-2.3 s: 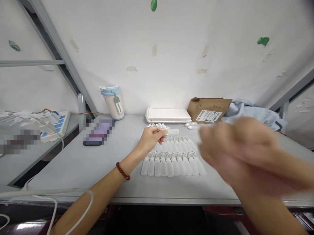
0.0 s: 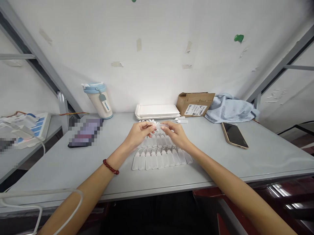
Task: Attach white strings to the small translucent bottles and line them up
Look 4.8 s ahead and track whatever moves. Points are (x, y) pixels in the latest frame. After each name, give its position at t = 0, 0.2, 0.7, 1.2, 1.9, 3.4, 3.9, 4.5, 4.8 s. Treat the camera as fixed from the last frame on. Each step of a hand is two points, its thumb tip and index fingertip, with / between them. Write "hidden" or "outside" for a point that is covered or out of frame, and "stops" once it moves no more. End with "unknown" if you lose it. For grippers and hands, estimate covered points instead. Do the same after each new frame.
left hand: (157, 126)/(158, 127) (159, 127)/(158, 127) (157, 124)/(154, 132) (159, 127)/(158, 129) (157, 125)/(155, 134) (158, 126)/(156, 133) (158, 125)/(156, 137) (158, 125)/(153, 136) (155, 122)/(153, 134)
right hand: (161, 126)/(158, 127) (162, 125)/(159, 127) (161, 127)/(158, 127) (163, 124)/(166, 133) (160, 128)/(158, 126) (158, 131)/(157, 128) (158, 130)/(160, 134) (156, 133)/(159, 133) (158, 132)/(158, 127)

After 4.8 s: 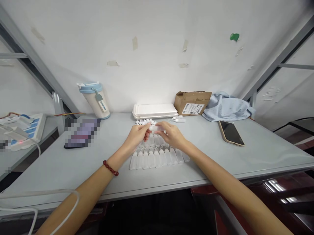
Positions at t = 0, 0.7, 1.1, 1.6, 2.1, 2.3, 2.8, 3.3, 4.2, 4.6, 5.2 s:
small translucent bottle: (156, 128) (179, 121) stops
small translucent bottle: hidden (178, 138) (178, 138) (178, 138) (178, 138) (179, 138) (179, 137) (179, 131) (162, 132) (162, 131) (160, 131)
small white cap with string loop: hidden hidden hidden hidden hidden hidden (139, 128) (143, 125) (157, 126) (155, 128) (154, 127)
left hand: (152, 122)/(150, 133) (145, 121)/(146, 128) (144, 121)/(145, 128) (140, 123)/(142, 124) (143, 129)/(150, 129) (143, 130)/(148, 129) (139, 130)/(141, 130) (145, 126)/(143, 124) (158, 128)/(156, 125) stops
right hand: (156, 131)/(155, 126) (179, 122)/(181, 123) (181, 123)/(182, 123) (185, 121)/(183, 121) (179, 133)/(186, 136) (178, 135)/(186, 137) (178, 135)/(185, 138) (178, 129)/(184, 133) (160, 135)/(162, 134) (159, 133)/(160, 131) (157, 132)/(157, 134)

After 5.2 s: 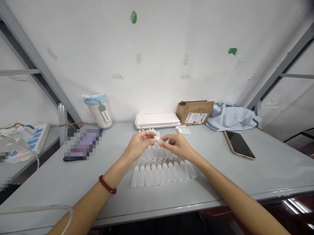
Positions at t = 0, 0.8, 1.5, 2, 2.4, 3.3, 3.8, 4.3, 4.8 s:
left hand: (158, 139)/(157, 136) (158, 137)/(157, 137) (160, 139)/(160, 141) (160, 138)/(156, 144) (158, 136)/(156, 145) (159, 140)/(160, 142) (158, 135)/(157, 145) (156, 135)/(156, 145) (158, 139)/(159, 145)
right hand: (160, 144)/(160, 146) (159, 143)/(158, 146) (159, 143)/(157, 145) (158, 146)/(160, 141) (160, 142)/(159, 138) (163, 138)/(161, 142) (160, 141)/(158, 138) (161, 140)/(159, 136) (162, 139)/(161, 140)

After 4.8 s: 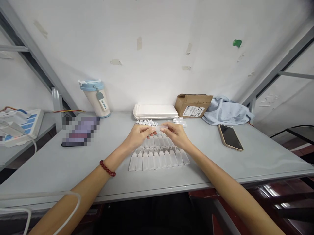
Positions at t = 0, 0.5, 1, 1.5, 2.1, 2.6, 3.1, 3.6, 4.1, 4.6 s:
small translucent bottle: (160, 129) (160, 128) (160, 129) (160, 129) (181, 123) (183, 126) stops
small white cap with string loop: (155, 129) (154, 128) (155, 129) (155, 129) (176, 123) (177, 126) stops
left hand: (156, 128)/(157, 134) (156, 124)/(156, 134) (157, 126)/(155, 135) (156, 125)/(155, 132) (135, 125)/(139, 123) (136, 127)/(140, 127) stops
right hand: (160, 128)/(159, 129) (161, 127)/(158, 128) (161, 128)/(159, 130) (163, 125)/(162, 131) (179, 123)/(180, 126) (182, 128)/(183, 127) (184, 128)/(186, 125) stops

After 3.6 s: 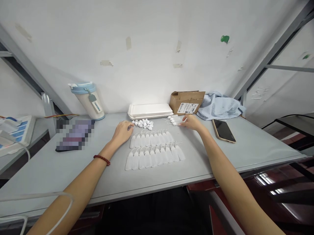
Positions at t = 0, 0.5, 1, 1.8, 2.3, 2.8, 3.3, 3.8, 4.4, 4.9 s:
small translucent bottle: (170, 137) (170, 137) (170, 137) (170, 137) (171, 137) (170, 135) (167, 129) (158, 126) (157, 129) (156, 130)
small white cap with string loop: (133, 122) (133, 122) (133, 123) (133, 125) (134, 127) (135, 126) (143, 128) (151, 127) (149, 125) (149, 126)
left hand: (132, 128)/(134, 127) (131, 128)/(134, 128) (131, 128)/(134, 128) (132, 128)/(134, 125) (134, 128)/(135, 125) (136, 128)/(136, 125) (145, 129)/(143, 126) (153, 129)/(151, 126) (150, 126)/(148, 125) (149, 126)/(148, 125)
right hand: (179, 125)/(182, 121) (180, 124)/(183, 121) (180, 124)/(183, 121) (173, 133)/(176, 134) (169, 135)/(177, 138) (167, 134)/(175, 138) (167, 129)/(172, 132) (158, 129)/(162, 127) (156, 130)/(157, 129) (154, 131)/(155, 128)

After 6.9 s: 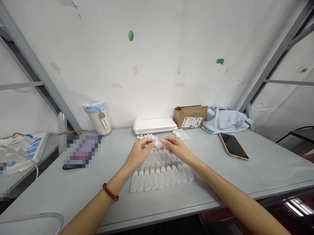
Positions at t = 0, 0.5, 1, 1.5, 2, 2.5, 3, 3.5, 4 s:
left hand: (156, 141)/(157, 145) (156, 141)/(155, 153) (156, 139)/(155, 151) (156, 141)/(155, 151) (155, 139)/(156, 150) (157, 143)/(156, 148) (157, 142)/(155, 153) stops
right hand: (162, 139)/(160, 145) (161, 141)/(159, 145) (160, 142)/(159, 145) (161, 143)/(158, 143) (161, 141)/(160, 146) (162, 140)/(162, 147) (159, 144)/(157, 144) (160, 144)/(158, 147) (161, 141)/(164, 151)

